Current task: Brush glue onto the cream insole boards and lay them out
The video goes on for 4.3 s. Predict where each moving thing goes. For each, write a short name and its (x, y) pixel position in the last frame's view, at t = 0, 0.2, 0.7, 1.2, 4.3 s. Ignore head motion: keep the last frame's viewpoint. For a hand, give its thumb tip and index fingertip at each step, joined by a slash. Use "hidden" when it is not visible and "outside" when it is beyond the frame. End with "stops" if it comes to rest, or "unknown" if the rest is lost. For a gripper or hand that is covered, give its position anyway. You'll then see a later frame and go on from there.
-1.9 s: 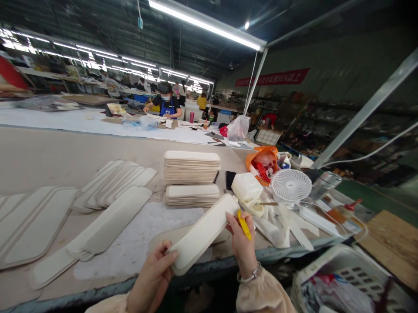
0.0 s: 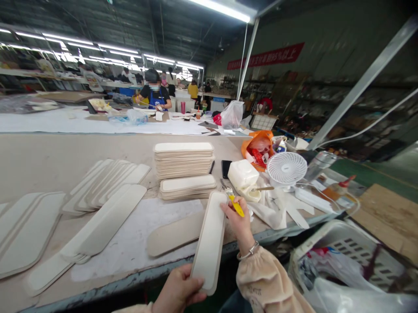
yellow-handled glue brush: (236, 205) (235, 205) (236, 206) (236, 207) (214, 218)
right hand: (222, 205)/(233, 205) (223, 205)/(233, 205) (223, 206)/(234, 204) (223, 206)/(234, 204) (215, 213)/(210, 213)

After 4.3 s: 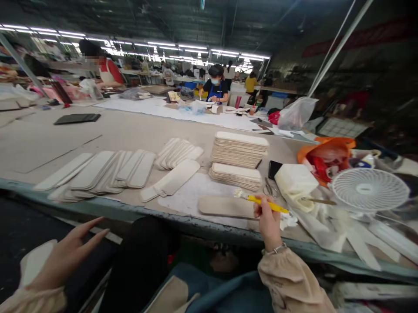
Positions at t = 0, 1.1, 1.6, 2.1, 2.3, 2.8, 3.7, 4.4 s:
yellow-handled glue brush: (260, 202) (223, 201) (256, 204) (264, 204) (236, 204) (250, 205) (230, 212) (249, 204)
left hand: (125, 223)/(122, 210) (205, 214)/(207, 189) (205, 213)/(208, 189) (206, 213)/(208, 191) (207, 214)/(209, 191) (207, 214)/(210, 192) (208, 213)/(211, 189) (208, 215)/(210, 188)
right hand: (263, 198)/(256, 198) (221, 196)/(222, 201) (253, 199)/(254, 203) (264, 199)/(263, 202) (235, 200)/(233, 203) (247, 200)/(248, 206) (227, 212)/(227, 216) (245, 200)/(244, 204)

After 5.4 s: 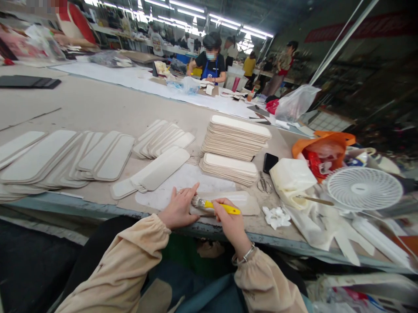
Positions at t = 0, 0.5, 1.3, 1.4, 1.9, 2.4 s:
yellow-handled glue brush: (216, 206) (259, 206) (226, 215) (245, 213) (250, 211) (247, 211)
right hand: (217, 201)/(215, 205) (256, 201)/(254, 204) (226, 213)/(222, 218) (243, 209)/(240, 214) (248, 209)/(243, 207) (246, 209)/(241, 207)

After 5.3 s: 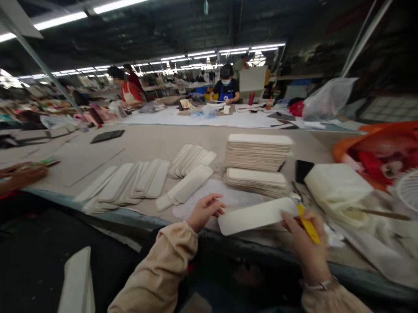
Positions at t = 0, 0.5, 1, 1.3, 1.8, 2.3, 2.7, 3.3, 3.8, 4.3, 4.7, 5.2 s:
yellow-handled glue brush: (306, 222) (300, 220) (297, 221) (300, 220) (302, 220) (295, 219) (251, 223) (295, 221) (306, 218) (316, 216) (308, 215) (307, 216)
beige insole backing piece: (254, 222) (254, 222) (254, 222) (254, 222) (254, 222) (254, 222) (254, 222) (257, 221) (260, 220) (272, 237) (278, 248) (277, 249)
cream insole board: (257, 216) (255, 214) (253, 215) (252, 216) (250, 217) (248, 217) (250, 218) (250, 218) (252, 218) (262, 237) (268, 248) (269, 249)
left hand: (223, 203)/(223, 198) (216, 207)/(217, 204) (222, 216)/(222, 210) (223, 216)/(222, 211) (225, 216)/(222, 212) (223, 215)/(220, 211) (223, 215)/(219, 211) (223, 215)/(220, 211) (225, 217)/(220, 213) (251, 252)/(255, 255) (266, 276)/(271, 280) (265, 279)/(270, 280)
right hand: (289, 218)/(305, 221) (281, 213)/(298, 217) (279, 215)/(294, 218) (282, 216)/(294, 218) (289, 220)/(295, 215) (284, 218)/(287, 214) (241, 238)/(245, 227) (282, 219)/(287, 218) (290, 214)/(300, 217) (296, 207)/(311, 212) (289, 208)/(303, 212) (291, 210)/(303, 214)

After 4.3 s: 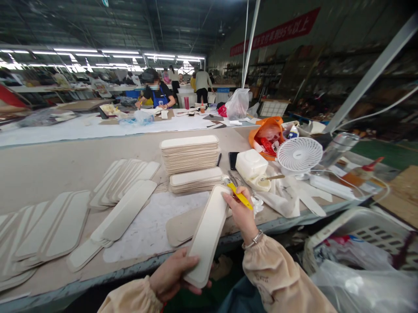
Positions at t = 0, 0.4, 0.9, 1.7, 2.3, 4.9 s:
yellow-handled glue brush: (240, 197) (236, 198) (236, 199) (236, 198) (232, 200) (252, 196)
beige insole backing piece: (208, 236) (215, 243) (215, 244) (215, 241) (210, 248) hidden
cream insole board: (207, 236) (214, 243) (214, 244) (214, 242) (208, 248) hidden
left hand: (200, 257)/(207, 255) (216, 272)/(223, 271) (216, 275)/(223, 270) (216, 281)/(224, 270) (211, 258)/(220, 261) (108, 269)/(110, 245)
right hand: (226, 195)/(237, 195) (223, 198)/(233, 196) (224, 199)/(233, 198) (225, 200)/(234, 198) (221, 203)/(232, 200) (250, 190)/(245, 192)

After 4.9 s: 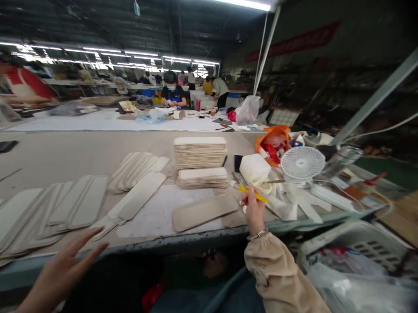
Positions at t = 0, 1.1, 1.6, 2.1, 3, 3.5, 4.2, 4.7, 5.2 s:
yellow-handled glue brush: (252, 194) (284, 189) (290, 195) (261, 194) (203, 205) (239, 197) (202, 206) (203, 213) (241, 202)
left hand: (124, 239)/(126, 220) (186, 230)/(185, 208) (186, 226)/(184, 206) (187, 229)/(184, 201) (186, 229)/(182, 198) (186, 226)/(182, 198) (187, 229)/(182, 198) (187, 227)/(182, 198) (186, 225)/(183, 200)
right hand: (250, 188)/(246, 190) (288, 181)/(281, 189) (294, 187)/(288, 193) (259, 187)/(257, 193) (202, 199)/(203, 205) (235, 191)/(235, 199) (200, 202)/(201, 206) (201, 207)/(202, 213) (237, 196)/(238, 205)

